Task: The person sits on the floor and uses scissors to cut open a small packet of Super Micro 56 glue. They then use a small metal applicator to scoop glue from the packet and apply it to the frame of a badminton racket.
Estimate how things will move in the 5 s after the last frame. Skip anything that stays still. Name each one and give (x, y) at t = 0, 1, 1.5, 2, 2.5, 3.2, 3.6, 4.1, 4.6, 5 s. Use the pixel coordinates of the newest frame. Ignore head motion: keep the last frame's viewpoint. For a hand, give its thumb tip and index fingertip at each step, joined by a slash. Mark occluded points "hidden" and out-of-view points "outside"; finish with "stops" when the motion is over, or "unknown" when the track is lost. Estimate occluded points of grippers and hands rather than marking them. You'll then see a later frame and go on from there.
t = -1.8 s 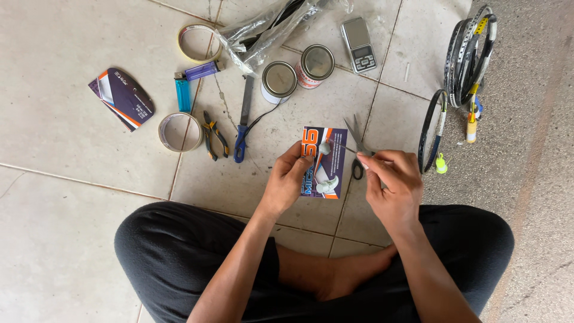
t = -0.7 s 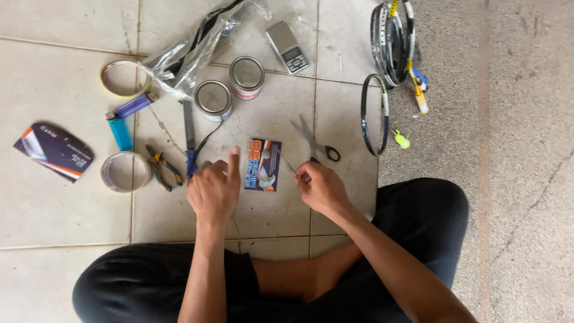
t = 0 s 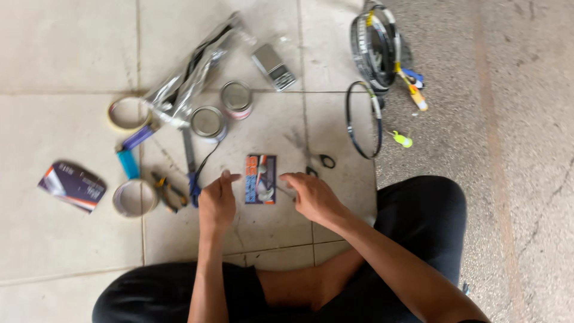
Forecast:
thin metal applicator with clear handle: (295, 195) (285, 188) (281, 181) (282, 182) (281, 180) (292, 183) (291, 179) (280, 174) (334, 167) (437, 161)
black badminton racket with neon grip: (366, 122) (366, 122) (366, 122) (366, 122) (366, 122) (366, 122) (366, 122) (366, 122) (366, 122) (368, 146)
left hand: (224, 174)/(239, 177) (263, 196)/(239, 186) (257, 192)/(238, 168) (258, 191)/(242, 168) (257, 191)/(242, 168) (257, 191)/(242, 165) (261, 189)/(238, 163) (259, 189)/(236, 164) (293, 171)/(282, 155) (354, 137)/(359, 128)
right hand: (299, 191)/(282, 180) (278, 192)/(282, 179) (285, 183)/(277, 180) (285, 183)/(278, 183) (286, 183)/(277, 181) (296, 184)/(288, 179) (289, 183)/(286, 176) (281, 177)/(277, 174) (337, 171)/(333, 161) (433, 168)/(432, 159)

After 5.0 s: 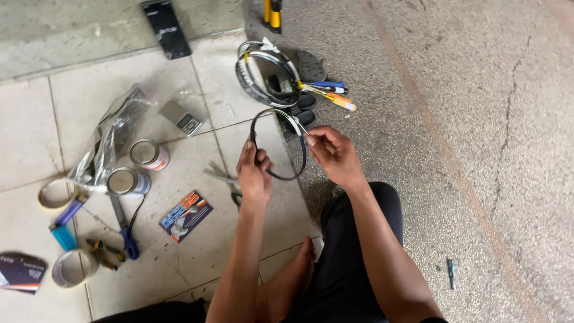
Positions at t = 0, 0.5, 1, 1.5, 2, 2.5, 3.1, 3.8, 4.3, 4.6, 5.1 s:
thin metal applicator with clear handle: (310, 135) (361, 126) (416, 117) (477, 142) (487, 151) (442, 144) (453, 151) (553, 149) (516, 167) (492, 142) (485, 142)
black badminton racket with neon grip: (280, 144) (320, 173) (338, 159) (369, 136) (358, 142) (351, 145) (378, 149) (416, 194) (433, 200) (434, 207) (440, 212)
left hand: (252, 144)/(256, 135) (302, 183)/(303, 163) (312, 185)/(317, 166) (365, 153)/(358, 127) (354, 149)/(351, 130) (353, 150)/(345, 131) (391, 156)/(382, 135) (456, 213)/(442, 173) (478, 220)/(464, 184) (470, 197)/(474, 180) (537, 218)/(469, 153)
right hand: (310, 142)/(307, 135) (361, 128)/(357, 122) (414, 119)/(414, 113) (476, 142)/(472, 142) (487, 151)/(481, 151) (444, 145)/(437, 142) (439, 140)/(436, 135) (546, 151)/(548, 152) (504, 159)/(512, 151) (491, 127)/(479, 137) (481, 131)/(474, 138)

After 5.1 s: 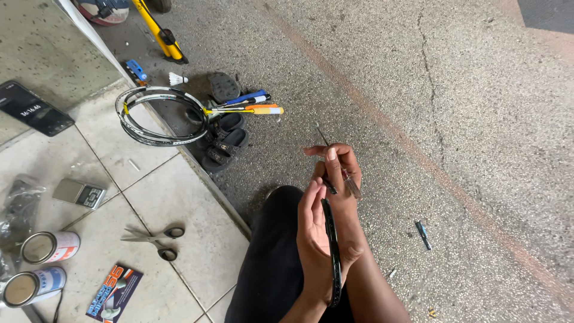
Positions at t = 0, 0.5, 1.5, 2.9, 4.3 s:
thin metal applicator with clear handle: (337, 161) (402, 198) (367, 186) (378, 211) (363, 228)
black badminton racket with neon grip: (331, 235) (306, 227) (295, 221) stops
left hand: (360, 249)/(316, 183) (316, 225)/(319, 177) (301, 226)/(312, 176) (304, 226)/(307, 173) (314, 222)/(306, 174)
right hand: (330, 153)/(328, 160) (410, 195)/(387, 183) (362, 186)/(369, 182) (371, 211)/(383, 215) (347, 227)/(369, 246)

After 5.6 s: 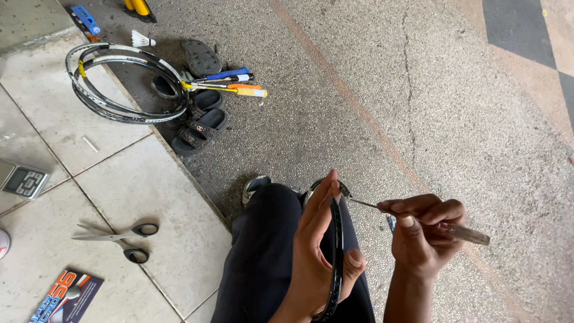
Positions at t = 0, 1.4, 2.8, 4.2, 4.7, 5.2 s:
thin metal applicator with clear handle: (417, 222) (436, 239) (429, 240) (426, 257) (416, 234) (412, 219)
right hand: (405, 216)/(428, 219) (419, 230)/(446, 243) (419, 231)/(443, 241) (414, 252)/(433, 266) (404, 228)/(426, 235) (405, 216)/(423, 217)

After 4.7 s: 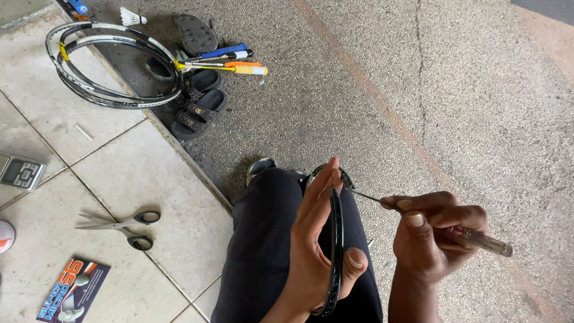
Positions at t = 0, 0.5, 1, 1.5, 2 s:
thin metal applicator with clear handle: (426, 220) (421, 203) (419, 258) (420, 253) (411, 258)
right hand: (412, 213)/(437, 221) (414, 200)/(434, 200) (402, 244)/(423, 270) (404, 241)/(432, 261) (389, 242)/(409, 265)

